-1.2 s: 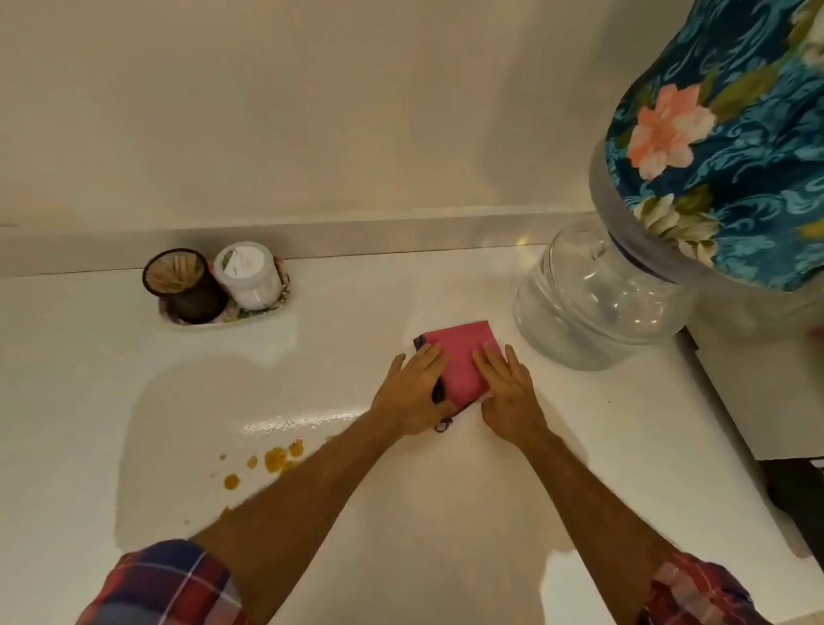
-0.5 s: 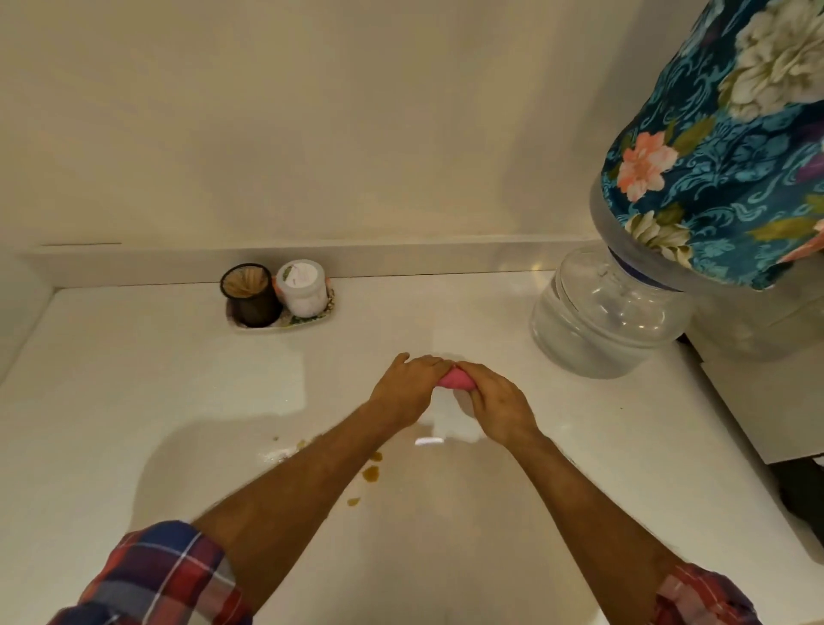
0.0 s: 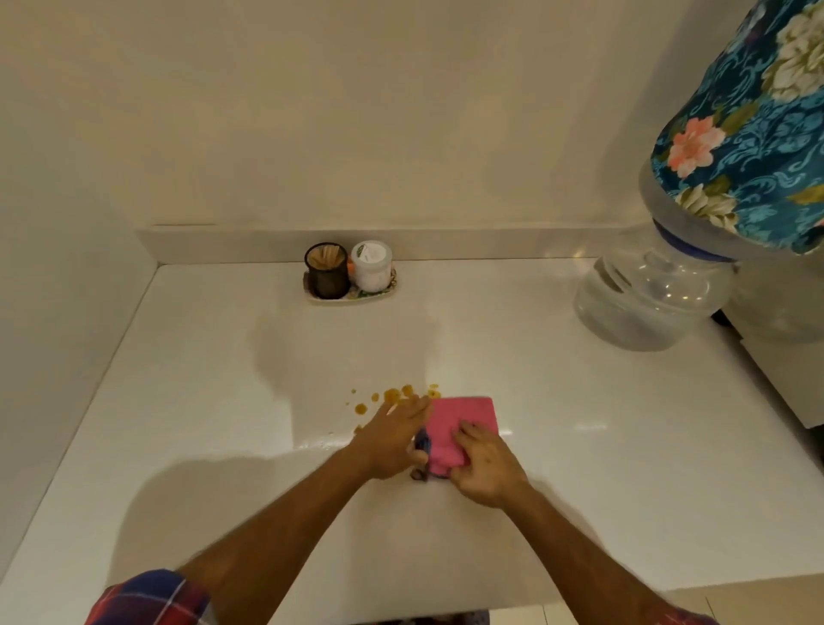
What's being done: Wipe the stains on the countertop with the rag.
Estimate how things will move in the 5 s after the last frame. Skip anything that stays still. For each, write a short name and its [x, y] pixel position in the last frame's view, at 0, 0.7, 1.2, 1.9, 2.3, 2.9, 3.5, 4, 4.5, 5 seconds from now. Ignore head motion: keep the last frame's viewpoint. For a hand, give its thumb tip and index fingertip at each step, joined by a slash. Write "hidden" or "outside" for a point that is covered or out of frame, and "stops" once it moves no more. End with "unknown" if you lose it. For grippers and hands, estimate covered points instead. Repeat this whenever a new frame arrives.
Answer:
pink rag with dark trim: [456, 433] [443, 382] [413, 457] [350, 394] [397, 502] [434, 406] [446, 498] [416, 382] [340, 502] [440, 430]
left hand: [424, 449]/[431, 401] [305, 433]/[299, 396] [304, 431]/[297, 396] [298, 429]/[297, 397] [300, 438]/[298, 402] [303, 439]/[300, 403] stops
right hand: [451, 464]/[452, 426] [423, 380]/[433, 357] [398, 482]/[406, 438] [344, 408]/[339, 404] [400, 524]/[389, 488] [396, 422]/[423, 385] [427, 533]/[443, 473] [386, 398]/[407, 365] [324, 560]/[327, 495] [415, 453]/[429, 406]

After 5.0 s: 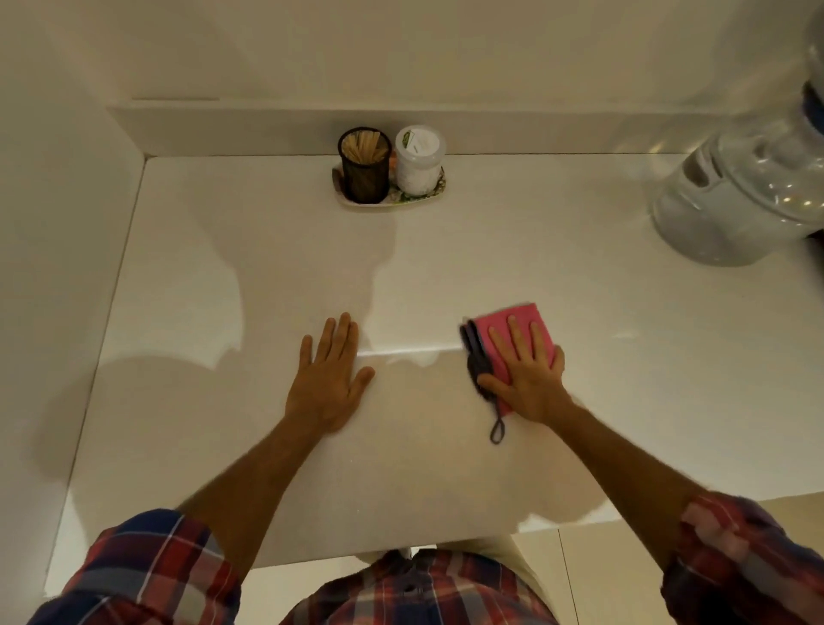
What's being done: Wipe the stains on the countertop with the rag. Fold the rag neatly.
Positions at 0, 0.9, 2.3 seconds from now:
pink rag with dark trim: [509, 354] [419, 395] [683, 296]
left hand: [366, 367]/[350, 326] [381, 369]/[354, 325] [674, 289]/[664, 278]
right hand: [482, 378]/[494, 329] [402, 444]/[405, 371] [682, 248]/[665, 232]

